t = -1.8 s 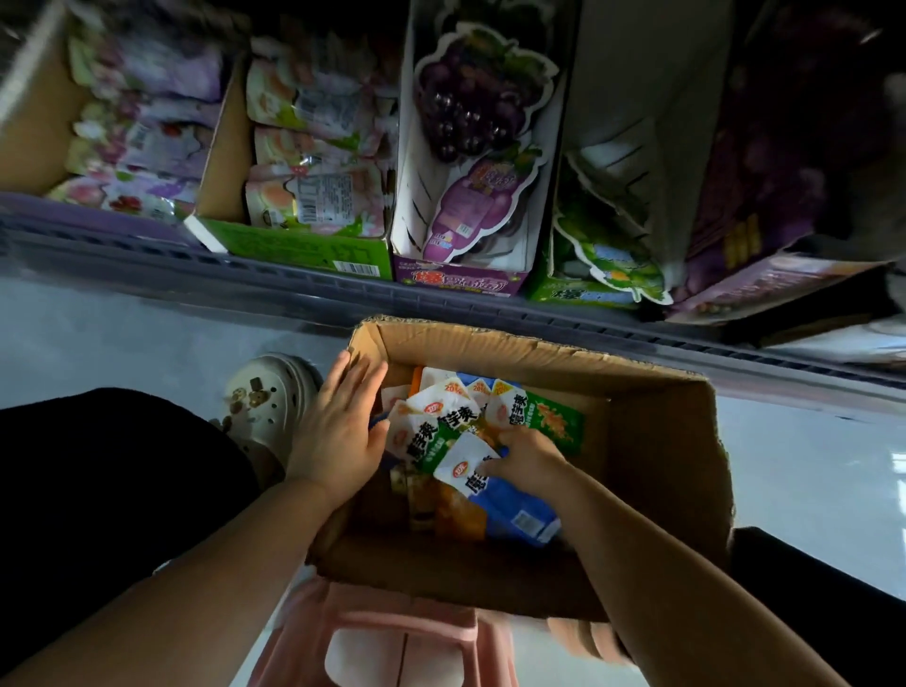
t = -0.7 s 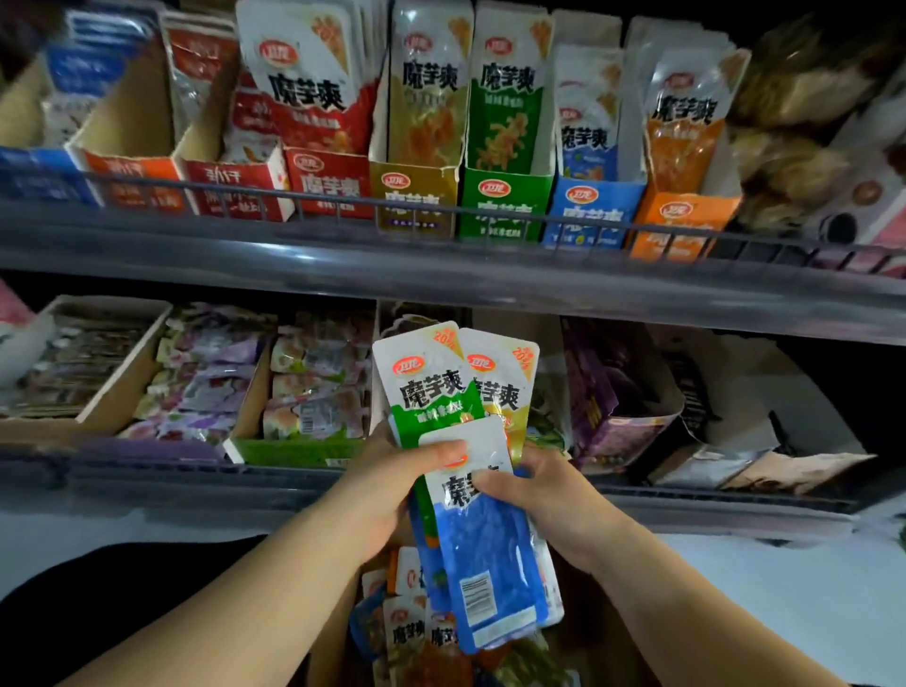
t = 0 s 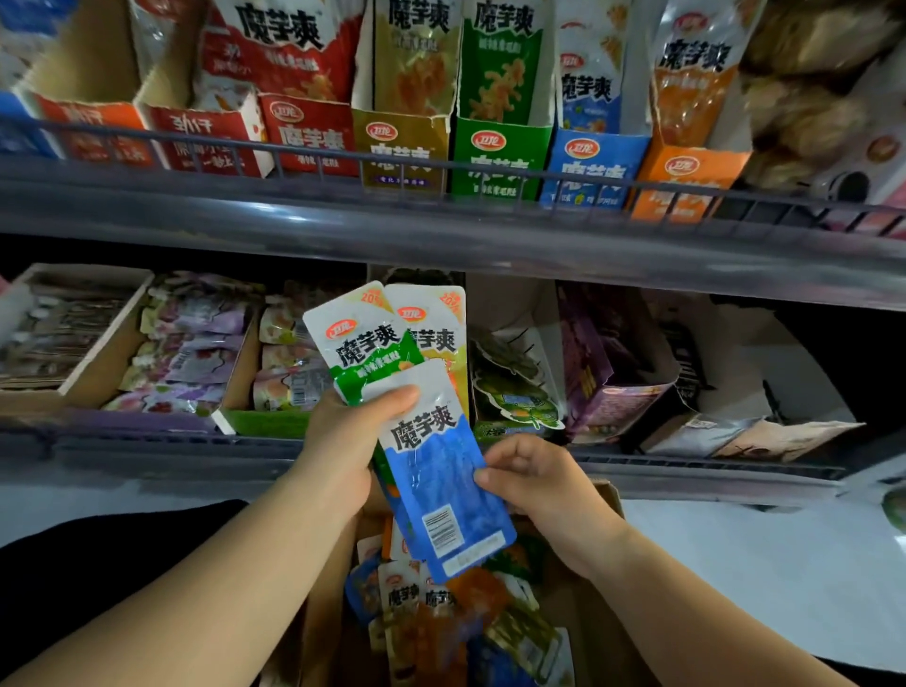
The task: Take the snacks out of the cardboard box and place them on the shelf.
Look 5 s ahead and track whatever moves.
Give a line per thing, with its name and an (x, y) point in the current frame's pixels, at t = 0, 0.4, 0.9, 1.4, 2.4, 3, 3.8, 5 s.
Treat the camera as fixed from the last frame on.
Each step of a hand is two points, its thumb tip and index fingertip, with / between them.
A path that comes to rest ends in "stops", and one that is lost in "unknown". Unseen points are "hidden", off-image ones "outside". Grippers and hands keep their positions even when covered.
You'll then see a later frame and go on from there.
blue konjac snack packet: (439, 472) (455, 488) (484, 449) (539, 389) (486, 423) (437, 422) (588, 150) (595, 87)
green konjac snack packet: (368, 365) (390, 382) (393, 396) (411, 394) (417, 399) (345, 385) (400, 181) (394, 199)
yellow konjac snack packet: (432, 347) (452, 365) (447, 341) (465, 383) hidden hidden (479, 172) (464, 195)
orange konjac snack packet: hidden hidden (423, 475) (413, 482) (402, 490) (337, 509) (398, 321) (390, 309)
blue konjac snack packet: (401, 524) (419, 542) (433, 520) (429, 523) (428, 536) (380, 558) (434, 364) (403, 344)
left hand: (417, 390)/(402, 368) (434, 411)/(421, 387) (422, 398)/(419, 378) (424, 398)/(411, 372) (436, 402)/(430, 374) (393, 393)/(372, 370) (439, 191)/(415, 156) (423, 208)/(400, 176)
right hand: (468, 469)/(479, 467) (448, 464)/(468, 451) (481, 420)/(492, 426) (527, 399)/(541, 413) (476, 385)/(493, 379) (424, 369)/(446, 357) (633, 104)/(651, 108) (616, 97)/(659, 2)

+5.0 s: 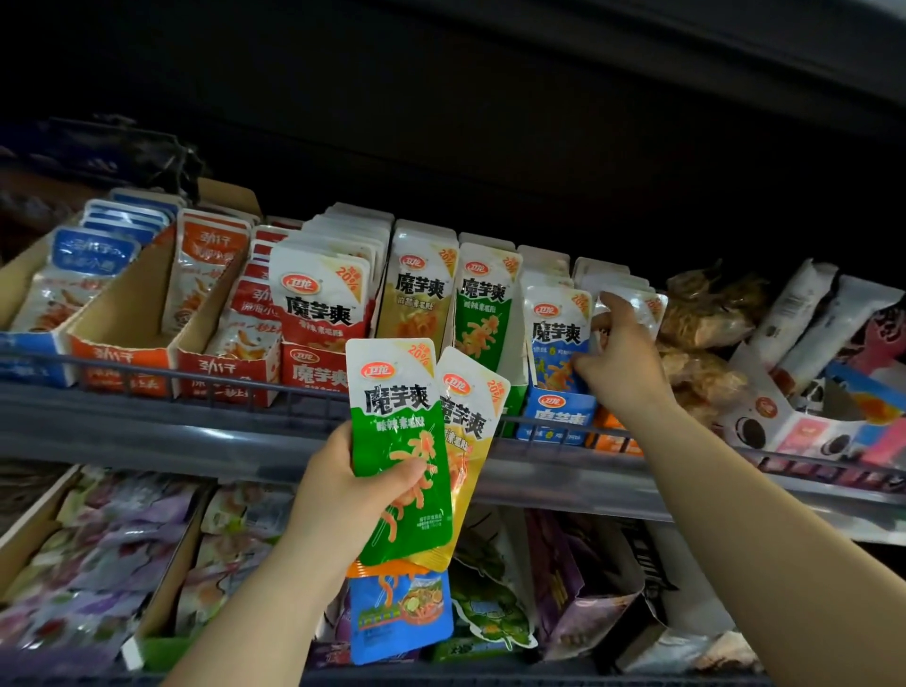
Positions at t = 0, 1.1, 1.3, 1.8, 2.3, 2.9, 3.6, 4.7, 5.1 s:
blue konjac snack packet: (556, 354) (532, 346) stops
green konjac snack packet: (399, 450) (354, 440) (352, 438) (339, 435) (394, 395) (411, 420) (535, 251) (489, 316) (480, 298)
yellow konjac snack packet: (462, 450) (421, 423) (411, 427) (392, 415) (371, 517) (357, 539) (387, 456) (395, 442) (388, 439)
orange konjac snack packet: (389, 564) (351, 561) (339, 555) (309, 547) (313, 460) (320, 466) (319, 446) (328, 438) (320, 435)
blue konjac snack packet: (401, 606) (375, 613) (363, 618) (341, 626) (343, 619) (306, 634) (310, 620) (333, 592) (322, 592)
left hand: (424, 458)/(407, 432) (382, 448)/(371, 420) (375, 459)/(357, 420) (357, 452)/(332, 418) (364, 454)/(343, 421) (366, 469)/(348, 430) (360, 445)/(333, 411) (370, 431)/(347, 403) (360, 431)/(334, 400)
right hand: (571, 356)/(594, 298) (382, 459)/(447, 384) (405, 434)/(437, 394) (357, 446)/(380, 425) (416, 420)/(424, 437) (442, 357)/(440, 359) (584, 221)/(585, 230) (510, 285)/(516, 273) (511, 273)/(527, 246)

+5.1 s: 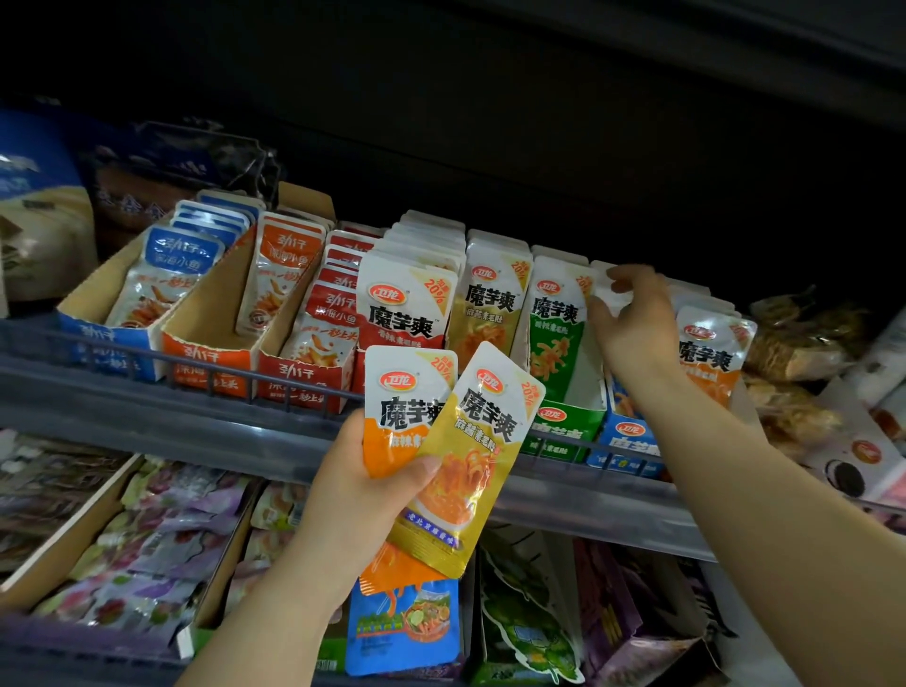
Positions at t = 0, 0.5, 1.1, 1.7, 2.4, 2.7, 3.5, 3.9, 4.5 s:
yellow konjac snack packet: (467, 459) (461, 463) (561, 285) (495, 324) (491, 316) stops
orange konjac snack packet: (401, 450) (383, 453) (366, 472) (365, 449) (357, 445) (355, 442) (506, 487) (585, 446) (882, 341)
blue konjac snack packet: (403, 618) (406, 640) (363, 643) (362, 610) (349, 602) (344, 598) (498, 637) (542, 610) (540, 578)
left hand: (440, 448)/(417, 416) (427, 445)/(400, 409) (353, 431)/(356, 413) (359, 425)/(350, 393) (349, 427)/(348, 394) (351, 426)/(345, 396) (516, 497)/(491, 449) (551, 531)/(542, 468) (549, 526)/(543, 475)
right hand: (591, 291)/(609, 263) (470, 405)/(481, 367) (600, 241)/(605, 234) (513, 272)/(515, 258) (514, 294)/(525, 231) (513, 303)/(544, 236) (518, 449)/(531, 431) (612, 414)/(619, 402) (897, 325)/(903, 337)

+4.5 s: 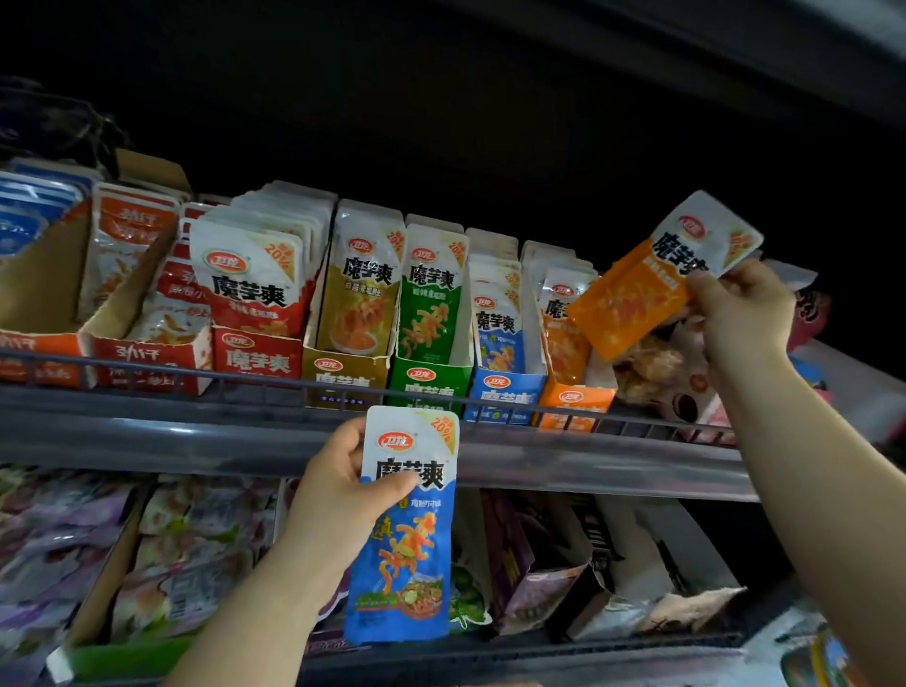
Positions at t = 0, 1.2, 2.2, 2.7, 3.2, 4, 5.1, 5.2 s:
orange konjac snack packet: (662, 278) (574, 339) (574, 339) (574, 339) (574, 339) (574, 339) hidden hidden
blue konjac snack packet: (403, 525) (383, 496) (552, 326) (551, 294) (508, 326) (500, 333) hidden hidden
left hand: (416, 477)/(405, 430) (396, 458)/(383, 418) (402, 421)/(377, 358) (396, 456)/(384, 383) (402, 454)/(387, 383) (393, 531)/(399, 515) outside outside
right hand: (696, 268)/(696, 277) (612, 313)/(641, 283) (590, 290)/(593, 288) (587, 259)/(584, 253) (525, 322)/(535, 280) (468, 480)/(460, 473) outside outside

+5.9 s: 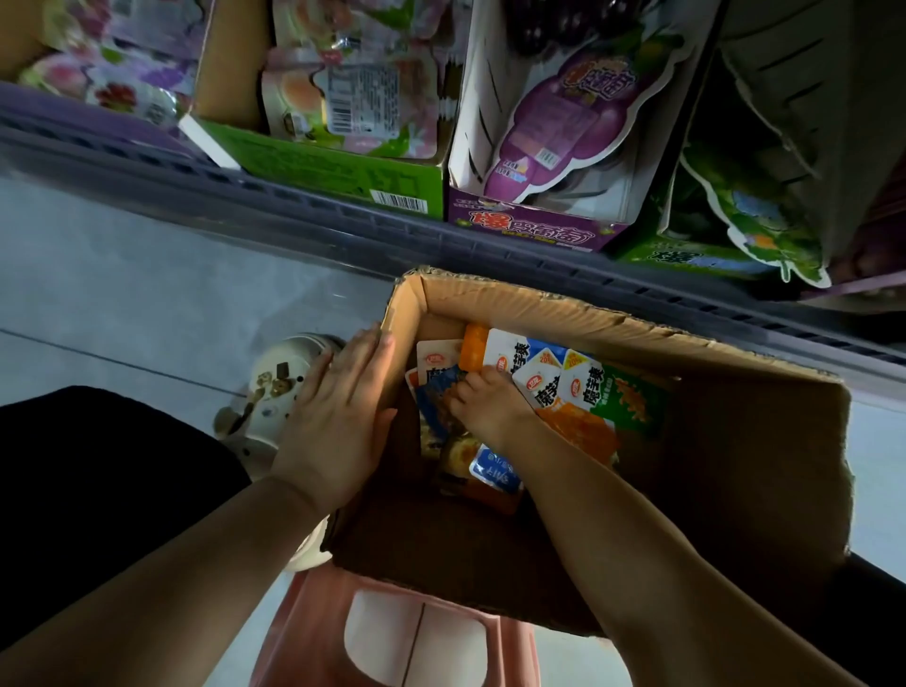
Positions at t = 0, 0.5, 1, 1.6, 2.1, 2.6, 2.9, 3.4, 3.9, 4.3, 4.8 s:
yellow konjac snack packet: (462, 450) (489, 445) (489, 471) (557, 381) (518, 368) (506, 354) (520, 349) (635, 474) hidden hidden hidden
orange konjac snack packet: hidden (520, 368) (520, 368) (520, 368) (507, 345) (505, 334) (515, 402) hidden hidden hidden hidden
blue konjac snack packet: (436, 397) (436, 397) (436, 397) (436, 397) (436, 397) (468, 367) (488, 388) hidden hidden hidden hidden
left hand: (388, 397)/(377, 330) (390, 395)/(379, 328) (392, 396)/(382, 327) (394, 399)/(380, 333) (396, 397)/(385, 327) (389, 395)/(385, 328) (388, 394)/(384, 329) (430, 334)/(448, 349) unknown
right hand: (478, 416)/(444, 383) (512, 456)/(499, 407) (533, 472)/(530, 469) (573, 429)/(578, 365) (484, 418)/(500, 343) (508, 372)/(493, 330) (522, 371)/(506, 331) (642, 461)/(611, 442) unknown

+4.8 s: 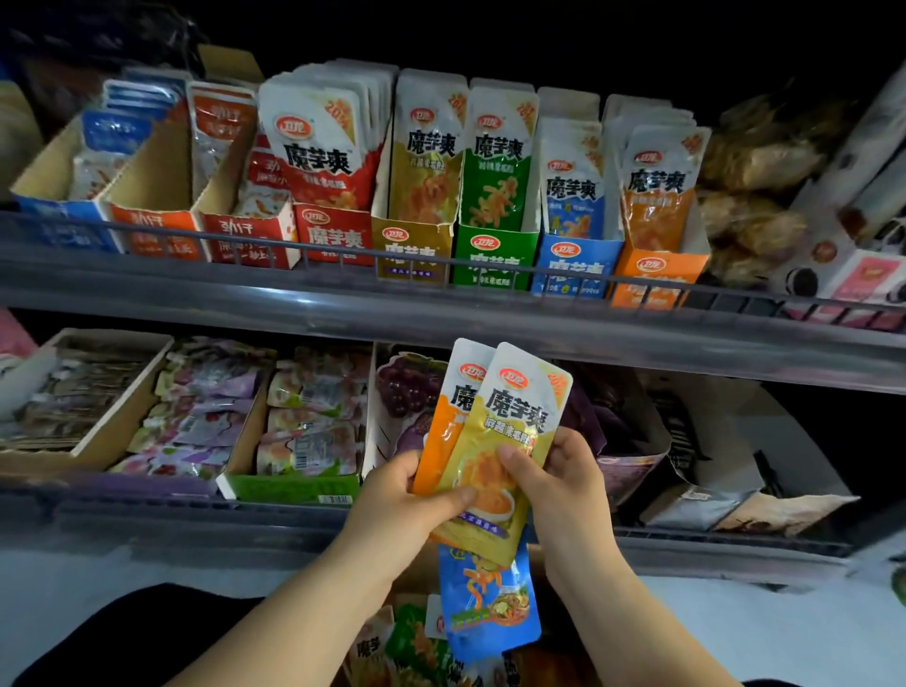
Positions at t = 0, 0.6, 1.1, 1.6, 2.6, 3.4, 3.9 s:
yellow konjac snack packet: (500, 453) (489, 448) (552, 325) (494, 93) (434, 160) (419, 156) (419, 156)
orange konjac snack packet: (449, 422) (426, 410) (368, 308) (263, 267) (282, 282) (421, 304) (754, 127)
blue konjac snack packet: (488, 595) (455, 597) (385, 443) (284, 380) (267, 378) (332, 421) (367, 403)
left hand: (477, 479)/(470, 461) (442, 451)/(449, 456) (377, 333)/(383, 336) (297, 301)/(306, 305) (322, 308)/(324, 317) (389, 363)/(389, 346) (411, 369)/(415, 356)
right hand: (497, 443)/(516, 431) (497, 437)/(506, 438) (576, 312)/(573, 326) (514, 102)/(509, 103) (439, 143)/(479, 111) (493, 249)/(493, 250) (841, 77)/(836, 113)

